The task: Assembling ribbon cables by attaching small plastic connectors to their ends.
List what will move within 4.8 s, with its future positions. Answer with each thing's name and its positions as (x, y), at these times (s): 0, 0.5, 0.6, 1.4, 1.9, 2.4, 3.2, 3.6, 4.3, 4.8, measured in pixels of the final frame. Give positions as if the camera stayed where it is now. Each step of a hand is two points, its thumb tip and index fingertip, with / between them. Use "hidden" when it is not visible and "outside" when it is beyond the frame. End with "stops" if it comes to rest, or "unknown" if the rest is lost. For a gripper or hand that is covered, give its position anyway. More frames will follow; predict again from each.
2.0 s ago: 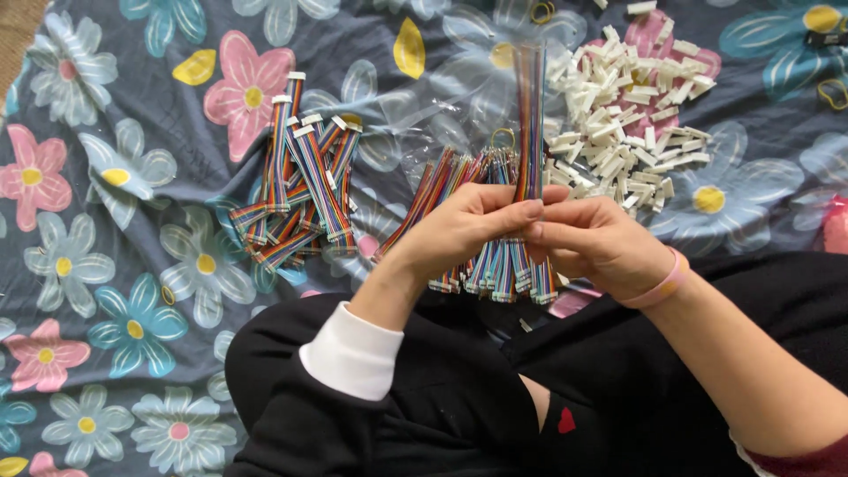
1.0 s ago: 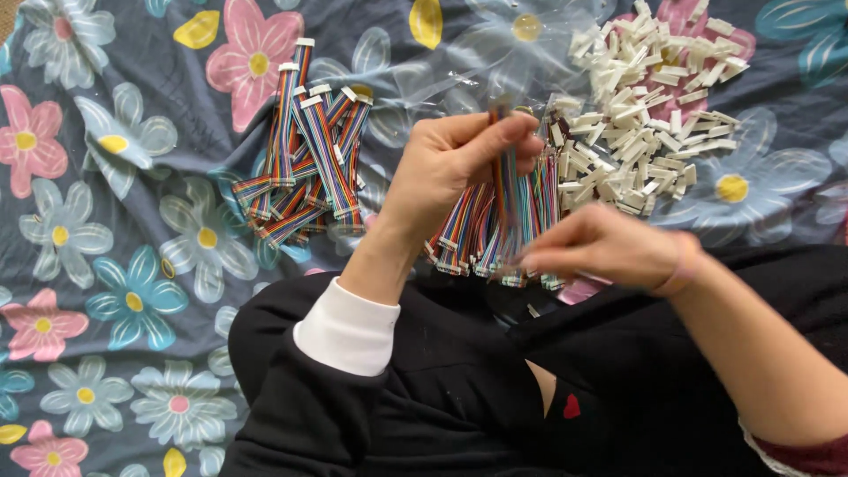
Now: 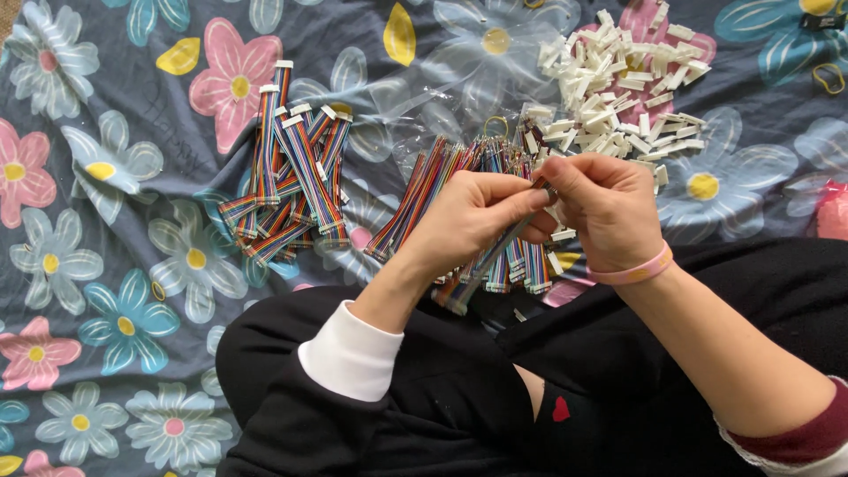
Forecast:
rainbow ribbon cable: (496, 249) (503, 235) (503, 235) (504, 236) (496, 235) (482, 231) (480, 237) (474, 237) (455, 251) (454, 251)
small white plastic connector: hidden hidden hidden hidden hidden (538, 200) (550, 213) (556, 219) (535, 218) (532, 220)
left hand: (546, 200)/(555, 206) (543, 198)/(549, 202) (543, 196)/(550, 202) (547, 196)/(554, 198) (542, 199)/(549, 202) (521, 197)/(530, 199) (534, 224)/(542, 225) (532, 223)/(542, 223) (511, 242)/(517, 246) (510, 242)/(516, 245)
right hand: (549, 162)/(542, 174) (555, 155)/(537, 174) (555, 154)/(545, 190) (556, 147)/(568, 210) (569, 153)/(525, 177) (547, 201)/(527, 164) (540, 213)/(521, 201) (546, 201)/(527, 197) (546, 221)/(530, 209) (543, 225)/(530, 210)

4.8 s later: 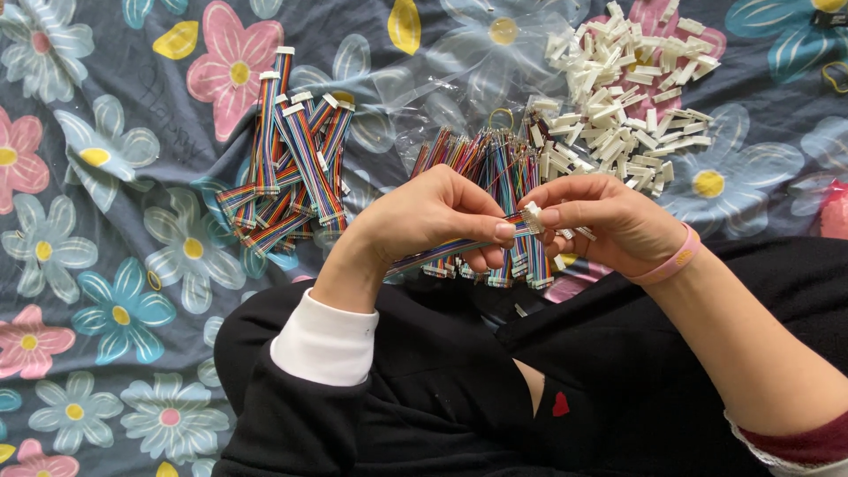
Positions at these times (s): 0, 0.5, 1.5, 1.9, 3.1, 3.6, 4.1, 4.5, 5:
rainbow ribbon cable: (453, 246) (450, 248) (446, 244) (446, 243) (443, 238) (439, 229) stops
small white plastic connector: (533, 216) (530, 216) (522, 221) (518, 223) (513, 221) (516, 215) (513, 224) (514, 214) (515, 209)
left hand: (511, 238)/(516, 241) (508, 239)/(512, 241) (502, 242)/(501, 250) (498, 240)/(498, 252) (500, 237)/(502, 249) (500, 226)/(495, 246) (495, 235)/(496, 252) (495, 220)/(488, 237) (500, 219)/(491, 232)
right hand: (544, 221)/(530, 206) (541, 222)/(526, 208) (529, 226)/(521, 214) (522, 227)/(516, 216) (514, 229)/(517, 216) (513, 218)/(516, 209) (506, 228)/(510, 221) (512, 217)/(512, 209) (513, 214)/(514, 205)

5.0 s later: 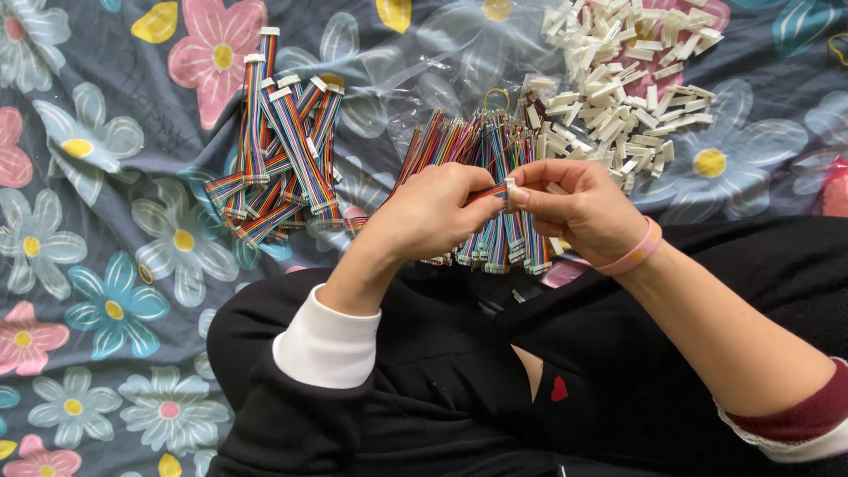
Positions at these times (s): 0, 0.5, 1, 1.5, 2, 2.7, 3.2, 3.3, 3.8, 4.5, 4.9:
rainbow ribbon cable: (432, 211) (432, 212) (282, 140) stops
rainbow ribbon cable: hidden hidden hidden hidden (492, 193) (496, 191) (519, 173) (535, 148) (543, 97) (511, 108) (466, 158)
small white plastic connector: (511, 192) (509, 192) (286, 78) stops
left hand: (497, 203)/(488, 216) (494, 203)/(488, 205) (490, 192)/(498, 178) (487, 194)/(503, 200) (484, 186)/(503, 171) (481, 193)/(485, 198) (506, 183)/(502, 199) (521, 158)/(534, 180) (546, 157)/(552, 148) (532, 143)/(536, 140) (452, 81)/(469, 76)
right hand: (510, 197)/(511, 188) (509, 193)/(505, 189) (519, 239)/(543, 244) (517, 239)/(527, 242) (518, 233)/(521, 252) (498, 240)/(518, 247) (534, 212)/(569, 230) (538, 192)/(564, 213) (531, 176)/(527, 189) (512, 208)/(530, 224) (485, 247)/(522, 268)

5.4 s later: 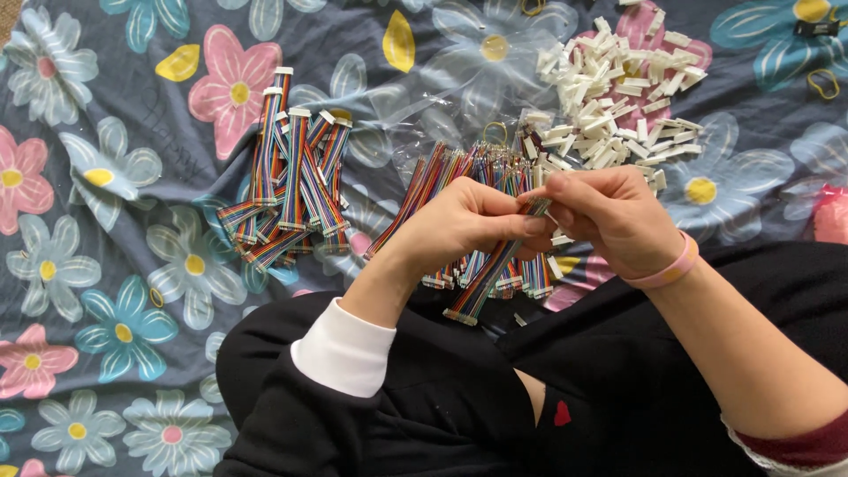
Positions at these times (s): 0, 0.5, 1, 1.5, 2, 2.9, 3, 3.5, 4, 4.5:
rainbow ribbon cable: (497, 260) (496, 256) (503, 260) (501, 262) (504, 262) (497, 246) (496, 242) (477, 232) (462, 252) (453, 253)
small white plastic connector: hidden hidden hidden hidden hidden hidden hidden (542, 210) (528, 208) (529, 220)
left hand: (539, 227)/(545, 223) (536, 225)/(544, 216) (539, 225)/(549, 220) (540, 225)/(549, 220) (545, 224)/(555, 222) (553, 201)/(558, 205) (553, 201)/(559, 207) (524, 191)/(533, 198) (514, 233)/(523, 238) (508, 240)/(515, 245)
right hand: (549, 178)/(531, 198) (533, 183)/(523, 194) (547, 178)/(541, 197) (537, 178)/(539, 212) (545, 177)/(548, 222) (559, 166)/(545, 175) (560, 167)/(546, 177) (546, 203)/(539, 187) (535, 206)/(516, 190) (537, 212)/(520, 204)

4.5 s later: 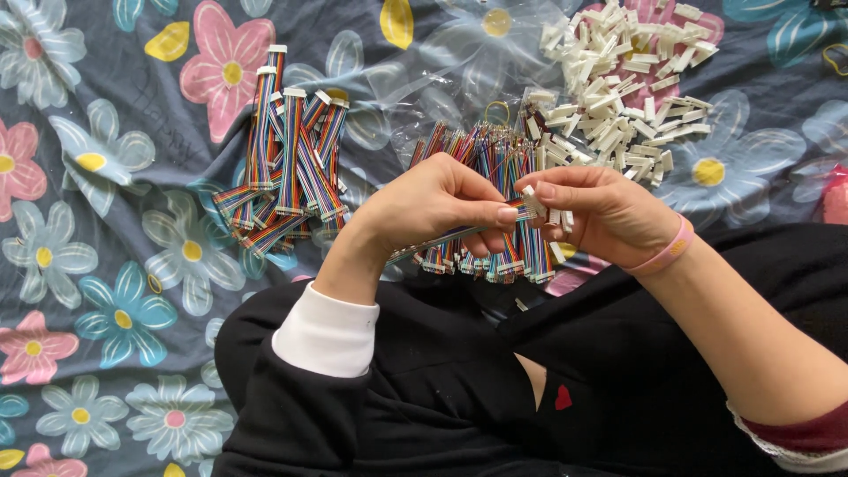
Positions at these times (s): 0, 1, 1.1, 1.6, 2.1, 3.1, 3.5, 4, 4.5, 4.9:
rainbow ribbon cable: (454, 233) (453, 232) (451, 233) (448, 233) (445, 229) (443, 231) (439, 229) (440, 226) (436, 220) (434, 219)
small white plastic connector: (533, 200) (524, 200) (525, 200) (520, 203) (516, 206) (514, 212) (514, 205) (514, 201) stops
left hand: (512, 220)/(518, 224) (508, 218)/(509, 225) (508, 218)/(509, 225) (506, 222)/(503, 230) (509, 223)/(507, 233) (498, 222)/(504, 234) (501, 213)/(505, 228) (503, 215)/(506, 227) (498, 207)/(495, 222) (495, 204)/(494, 210)
right hand: (541, 192)/(523, 184) (537, 201)/(522, 183) (538, 201)/(522, 183) (529, 206)/(517, 191) (517, 209)/(512, 196) (511, 215)/(512, 204) (511, 208)/(511, 201) (515, 205)/(512, 197) (513, 199)/(510, 190) (515, 196)/(510, 188)

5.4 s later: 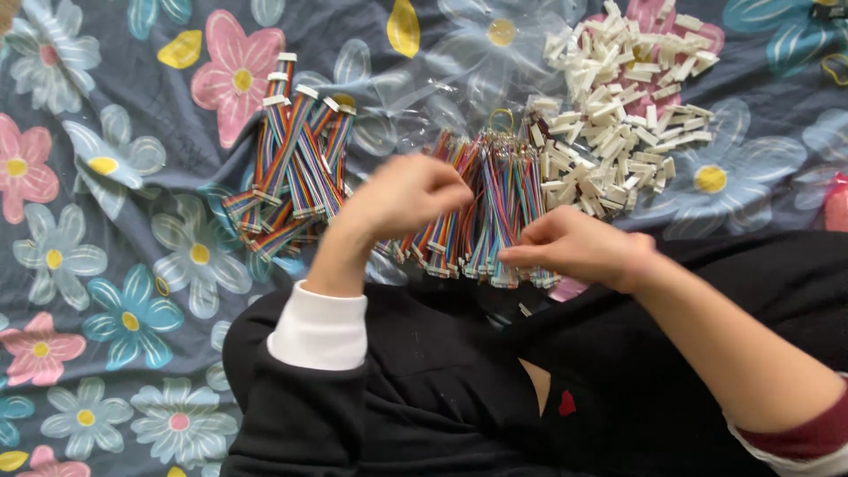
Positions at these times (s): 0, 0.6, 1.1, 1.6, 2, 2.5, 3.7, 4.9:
rainbow ribbon cable: (501, 215) (503, 143) (529, 126) (505, 146) (479, 200) (500, 248) (495, 248) (507, 244)
left hand: (468, 193)/(470, 193) (513, 167)/(509, 177) (551, 192)/(555, 186) (528, 156)/(533, 163) (502, 138)/(512, 142) (548, 212)/(555, 207) (540, 210)/(547, 209) (552, 206)/(562, 204)
right hand: (500, 255)/(534, 272) (531, 187)/(520, 232) (526, 208)/(520, 219) (504, 227)/(528, 253) (517, 225)/(503, 248) (546, 167)/(538, 178) (551, 160)/(550, 201) (551, 162)/(537, 176)

